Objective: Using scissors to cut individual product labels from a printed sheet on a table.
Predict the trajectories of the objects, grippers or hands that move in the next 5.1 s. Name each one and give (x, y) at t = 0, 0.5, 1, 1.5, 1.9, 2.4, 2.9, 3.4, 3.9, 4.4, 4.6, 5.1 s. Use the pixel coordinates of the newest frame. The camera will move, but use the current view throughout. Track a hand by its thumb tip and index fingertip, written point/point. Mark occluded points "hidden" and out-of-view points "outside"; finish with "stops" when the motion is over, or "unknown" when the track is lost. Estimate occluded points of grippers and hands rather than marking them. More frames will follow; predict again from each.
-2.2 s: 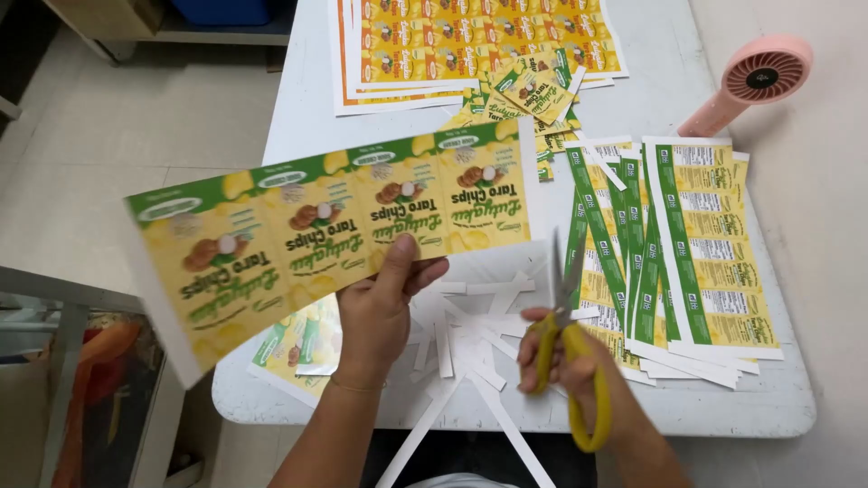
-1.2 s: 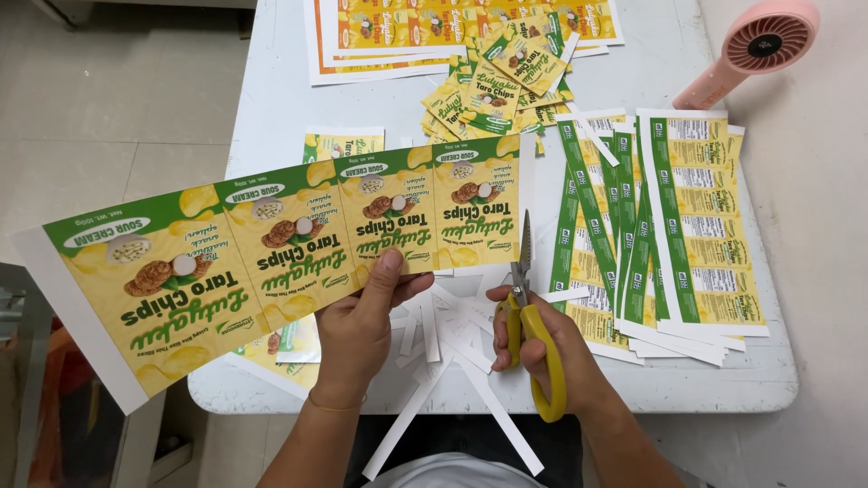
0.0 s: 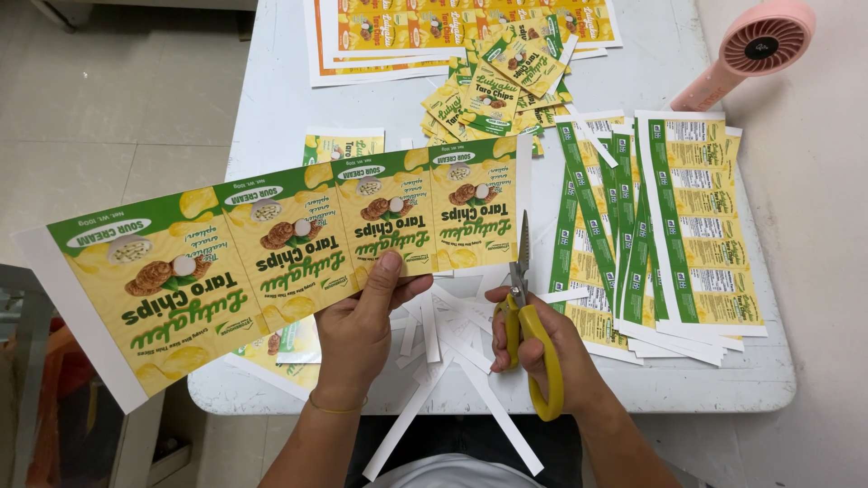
yellow-handled scissors: (528, 320) (526, 316) (524, 311) (523, 309) (530, 312) (528, 314) (528, 318) (526, 318) (530, 316) (519, 318) (523, 333) (506, 319)
printed taro chips label strip: (298, 248) (297, 248) (298, 245) (296, 246) (314, 260) (314, 264) (318, 268) (319, 277) (322, 288) (305, 293) (279, 244) (380, 200)
left hand: (395, 259)/(403, 263) (395, 259)/(403, 262) (395, 259)/(404, 264) (394, 258)/(404, 265) (400, 274)/(412, 280) (402, 279)/(407, 275) (401, 287)/(411, 290) (402, 294)/(406, 289) (401, 306)/(404, 295) (389, 309)/(398, 308) (382, 255)/(407, 273) (457, 223)/(478, 253)
right hand: (536, 349)/(484, 302) (527, 348)/(487, 305) (504, 327)/(491, 302) (504, 337)/(492, 304) (527, 337)/(487, 302) (511, 335)/(490, 301) (524, 341)/(497, 312) (501, 328)/(495, 303) (528, 340)/(494, 311) (494, 353)/(496, 334) (549, 363)/(480, 325) (513, 348)/(465, 302)

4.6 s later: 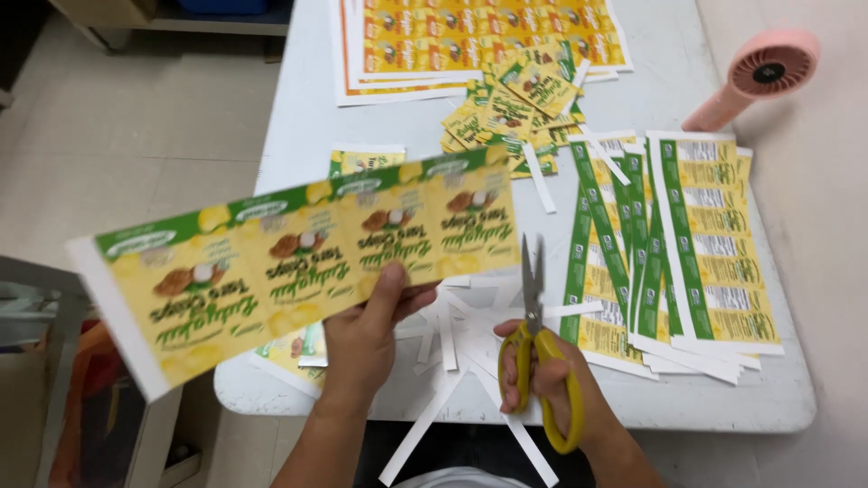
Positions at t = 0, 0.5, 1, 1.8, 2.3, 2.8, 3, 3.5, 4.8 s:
yellow-handled scissors: (537, 344) (521, 330) (522, 322) (517, 322) (515, 320) (516, 318) (526, 318) (528, 316) (519, 280)
printed taro chips label strip: (305, 255) (401, 215) (390, 225) (385, 233) (386, 232) (389, 231) (407, 240) (408, 251) (385, 239)
left hand: (402, 267)/(425, 285) (474, 236)/(493, 266) (472, 244)/(498, 277) (472, 248)/(495, 276) (472, 249)/(496, 272) (471, 248)/(496, 275) (482, 261)/(501, 300) (482, 272)/(499, 292) (472, 273)/(466, 271)
right hand: (564, 373)/(494, 337) (528, 357)/(480, 314) (531, 351)/(479, 306) (519, 349)/(477, 312) (508, 354)/(482, 315) (495, 340)/(486, 316) (533, 349)/(484, 309) (523, 343)/(486, 304) (505, 278)/(492, 305)

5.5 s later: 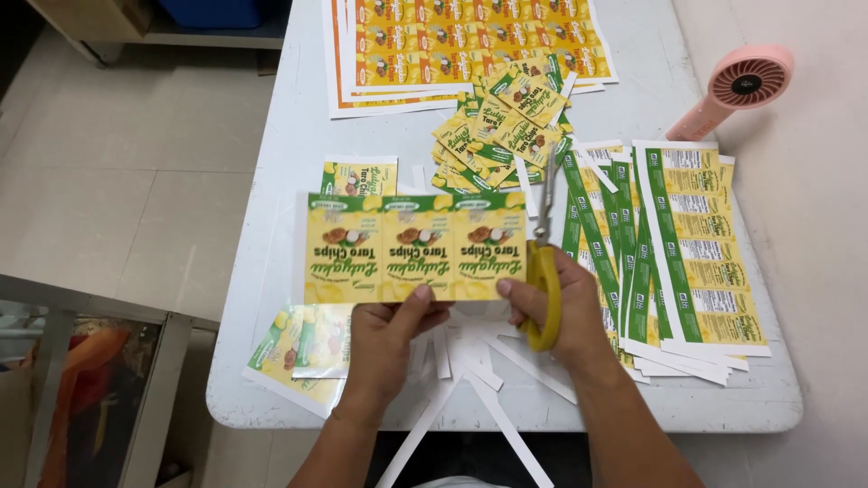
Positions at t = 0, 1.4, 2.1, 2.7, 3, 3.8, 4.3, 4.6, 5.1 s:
yellow-handled scissors: (542, 258) (509, 321) (508, 322) (506, 319) (506, 317) (516, 318) (519, 321) (518, 319) (515, 297)
printed taro chips label strip: (412, 247) (445, 206) (443, 208) (444, 209) (443, 209) (458, 238) (464, 253) (464, 254) (424, 251)
left hand: (428, 290)/(439, 285) (465, 251)/(484, 275) (464, 253)/(486, 278) (466, 256)/(485, 271) (466, 256)/(486, 272) (476, 280)/(488, 301) (484, 293)/(488, 346) (484, 295)/(491, 345) (480, 285)/(487, 337)
right hand: (499, 287)/(511, 268) (519, 353)/(470, 314) (516, 355)/(470, 316) (507, 356)/(477, 327) (484, 347)/(479, 330) (517, 353)/(475, 311) (523, 345)/(482, 322) (518, 345)/(490, 327) (509, 313)/(490, 320)

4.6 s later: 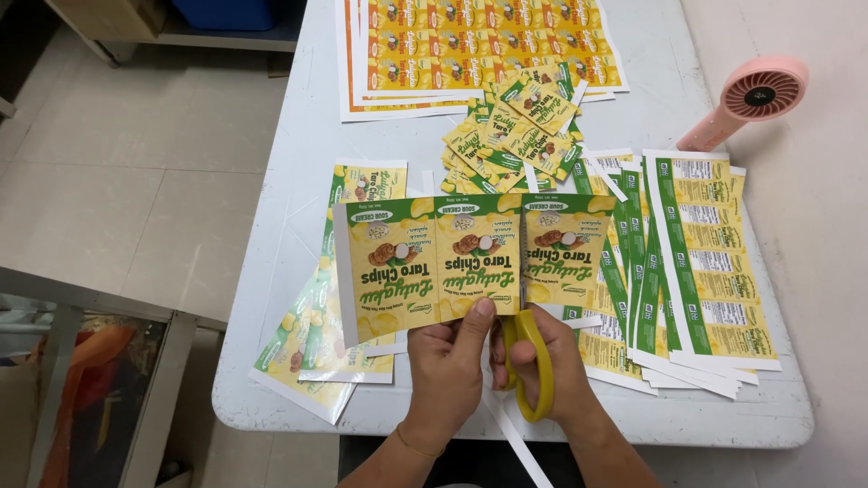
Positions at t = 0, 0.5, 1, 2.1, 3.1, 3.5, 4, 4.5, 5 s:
yellow-handled scissors: (525, 327) (522, 304) (529, 284) (508, 340) (504, 337) (502, 333) (505, 334) stops
printed taro chips label strip: (472, 260) (431, 256) (434, 269) (483, 219) (478, 220) (479, 219) (485, 219) (499, 235) (498, 236)
single taro chips label: hidden (547, 236) (518, 133) stops
left hand: (492, 302)/(497, 352) (488, 291)/(493, 344) (479, 310)/(479, 290) (478, 270)/(482, 270) (474, 270)/(481, 266) (475, 269)/(484, 267) (453, 259)/(459, 255) (461, 271)/(471, 277) (461, 272)/(474, 276)
right hand: (524, 352)/(496, 333) (516, 320)/(496, 326) (488, 314)/(509, 304) (513, 369)/(471, 340) (507, 364)/(468, 332) (498, 365)/(468, 334) (488, 349)/(476, 326) (512, 361)/(477, 325) (488, 357)/(481, 328)

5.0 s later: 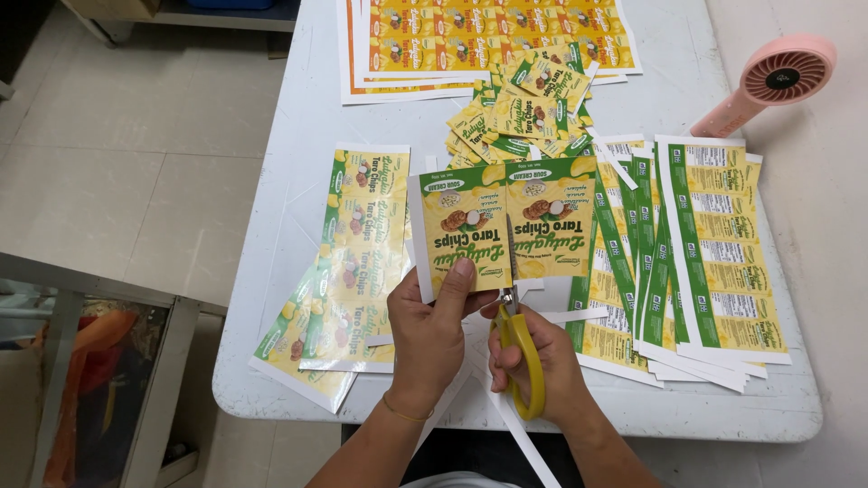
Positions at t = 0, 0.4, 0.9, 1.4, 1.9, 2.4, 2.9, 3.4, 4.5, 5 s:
yellow-handled scissors: (515, 321) (526, 325) (524, 324) (524, 310) (509, 271) (572, 288) (579, 302) (520, 363) stops
printed taro chips label strip: (505, 225) (510, 251) (504, 251) (472, 255) (461, 219) (484, 344) (501, 274) (467, 232) stops
single taro chips label: hidden hidden hidden (548, 230) (517, 184) (533, 217) stops
left hand: (465, 262)/(479, 265) (474, 283)/(487, 288) (475, 285)/(488, 285) (476, 284)/(485, 293) (466, 239)/(472, 255) (446, 344)/(456, 339) (500, 304)/(505, 309) (471, 265)/(478, 252) stops
right hand: (491, 347)/(485, 318) (528, 350)/(481, 310) (522, 354)/(483, 313) (523, 333)/(488, 314) (495, 265)/(481, 297) (527, 331)/(541, 278) (529, 321)/(544, 288) (532, 402)/(483, 345) stops

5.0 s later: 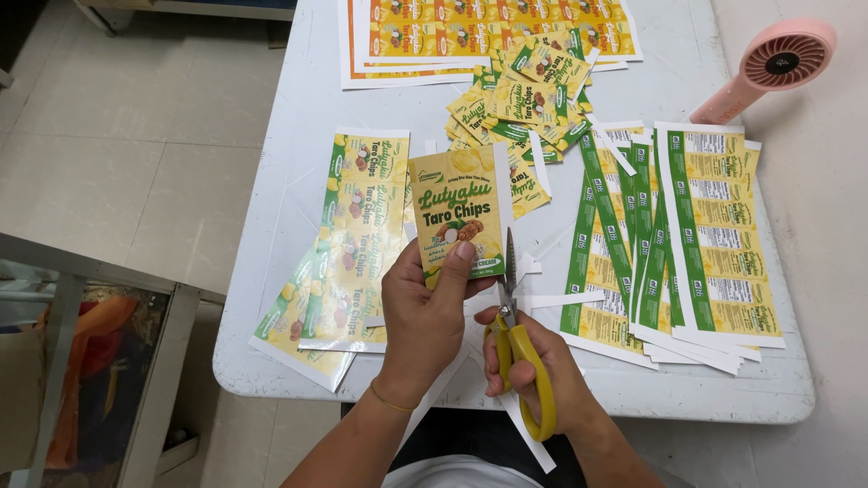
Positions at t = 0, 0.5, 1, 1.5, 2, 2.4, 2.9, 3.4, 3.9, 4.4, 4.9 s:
printed taro chips label strip: (461, 214) (461, 215) (461, 216) (459, 215) (453, 221) (474, 249) (475, 250) (476, 254) (482, 265) (484, 273) (485, 282)
left hand: (467, 247)/(472, 232) (466, 247)/(473, 235) (468, 249)/(474, 237) (467, 250)/(472, 235) (464, 253)/(469, 240) (482, 278)/(491, 268) (482, 276)/(488, 263) (484, 282)/(490, 269) (486, 294)/(493, 281) (488, 300)/(496, 291) (492, 308)/(498, 309)
right hand: (528, 374)/(476, 323) (526, 376)/(477, 324) (522, 371)/(480, 327) (497, 342)/(482, 325) (525, 376)/(475, 332) (528, 366)/(481, 323) (520, 361)/(482, 323) (522, 361)/(482, 324) stops

